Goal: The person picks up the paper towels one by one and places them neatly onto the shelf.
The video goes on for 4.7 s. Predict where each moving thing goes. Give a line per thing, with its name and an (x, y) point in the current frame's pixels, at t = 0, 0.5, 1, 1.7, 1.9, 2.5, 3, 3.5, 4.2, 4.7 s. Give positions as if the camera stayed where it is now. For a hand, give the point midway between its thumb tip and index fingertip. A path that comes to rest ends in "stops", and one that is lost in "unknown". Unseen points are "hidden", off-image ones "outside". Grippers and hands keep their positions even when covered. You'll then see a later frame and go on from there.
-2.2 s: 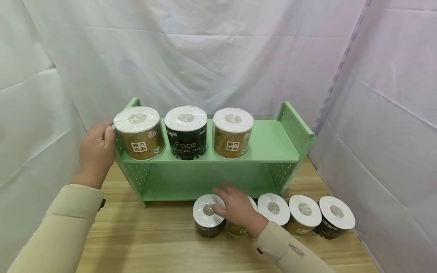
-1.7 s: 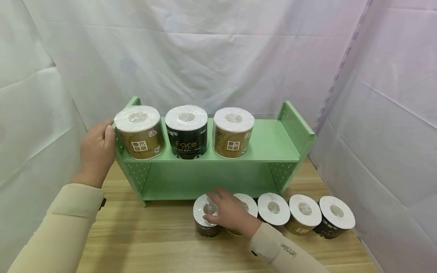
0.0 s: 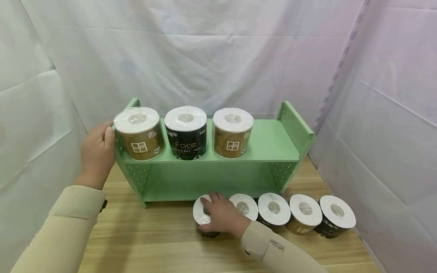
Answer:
black-wrapped paper roll: (209, 215) (209, 216) (208, 216) (204, 213) (204, 211) (205, 207) (209, 204) (220, 200) (236, 191) (253, 179)
right hand: (200, 214) (199, 213) (199, 213) (196, 211) (195, 209) (199, 206) (204, 204) (216, 199) (234, 189) (254, 174)

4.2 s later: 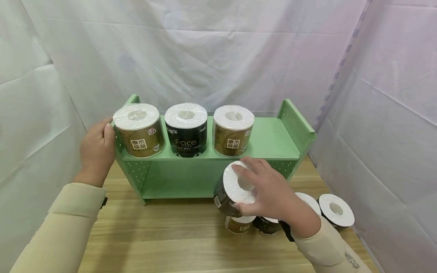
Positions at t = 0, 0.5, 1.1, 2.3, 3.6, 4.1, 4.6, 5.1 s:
black-wrapped paper roll: (237, 190) (254, 178) (270, 162) (276, 136) (277, 131) stops
right hand: (235, 187) (255, 172) (271, 154) (274, 125) (273, 119) stops

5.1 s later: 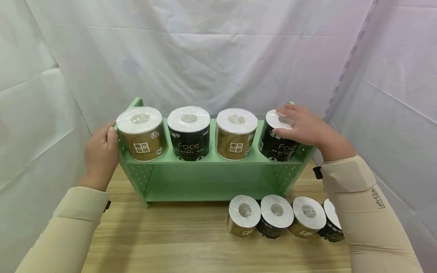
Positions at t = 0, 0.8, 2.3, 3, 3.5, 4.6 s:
right hand: (277, 120) (279, 117) (277, 157) (268, 178) (261, 189) (256, 201)

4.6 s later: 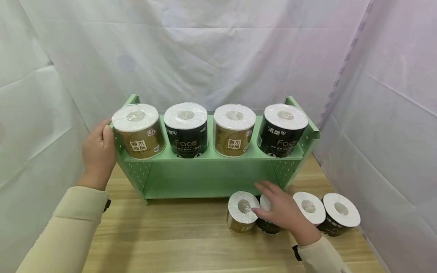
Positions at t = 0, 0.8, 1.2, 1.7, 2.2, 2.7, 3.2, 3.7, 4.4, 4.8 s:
right hand: (255, 197) (245, 205) (242, 207) (240, 209) stops

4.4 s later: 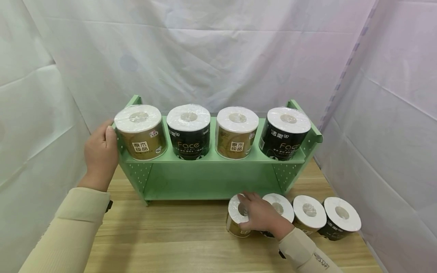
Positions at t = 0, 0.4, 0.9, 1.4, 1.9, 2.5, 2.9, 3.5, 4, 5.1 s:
gold-wrapped paper roll: (242, 215) (241, 216) (237, 216) (229, 214) (218, 211) (204, 208) (193, 207) (182, 198) (174, 188) (162, 180)
right hand: (240, 211) (239, 211) (235, 212) (227, 210) (215, 208) (201, 206) (191, 204) (181, 196) (173, 186) (155, 174)

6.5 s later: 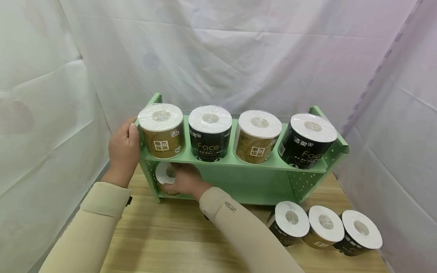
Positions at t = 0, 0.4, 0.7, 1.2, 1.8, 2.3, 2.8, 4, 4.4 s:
right hand: (164, 172) (164, 171) (164, 170) (163, 170) (162, 172) (166, 180) (174, 187) (210, 196) (228, 195)

